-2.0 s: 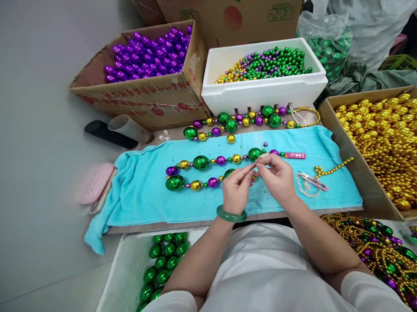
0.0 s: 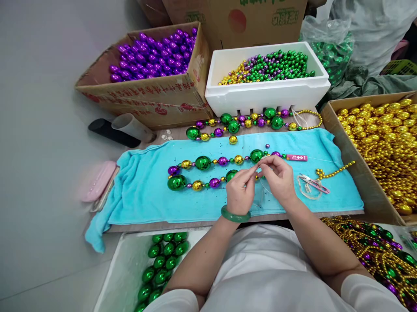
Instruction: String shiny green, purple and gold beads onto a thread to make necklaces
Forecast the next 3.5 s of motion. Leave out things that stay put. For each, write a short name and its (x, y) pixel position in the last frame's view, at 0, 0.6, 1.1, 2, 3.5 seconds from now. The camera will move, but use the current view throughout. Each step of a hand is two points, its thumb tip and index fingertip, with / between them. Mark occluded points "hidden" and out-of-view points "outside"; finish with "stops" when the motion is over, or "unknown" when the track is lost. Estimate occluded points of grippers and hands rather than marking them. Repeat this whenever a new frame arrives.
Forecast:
left hand: (254, 174)/(261, 166) (255, 177)/(263, 169) (255, 176)/(267, 165) (275, 176)/(275, 178) (276, 183)/(272, 173)
right hand: (261, 167)/(261, 166) (282, 150)/(281, 150) (344, 138)/(344, 144) (296, 164)/(295, 157) (282, 163)/(282, 165)

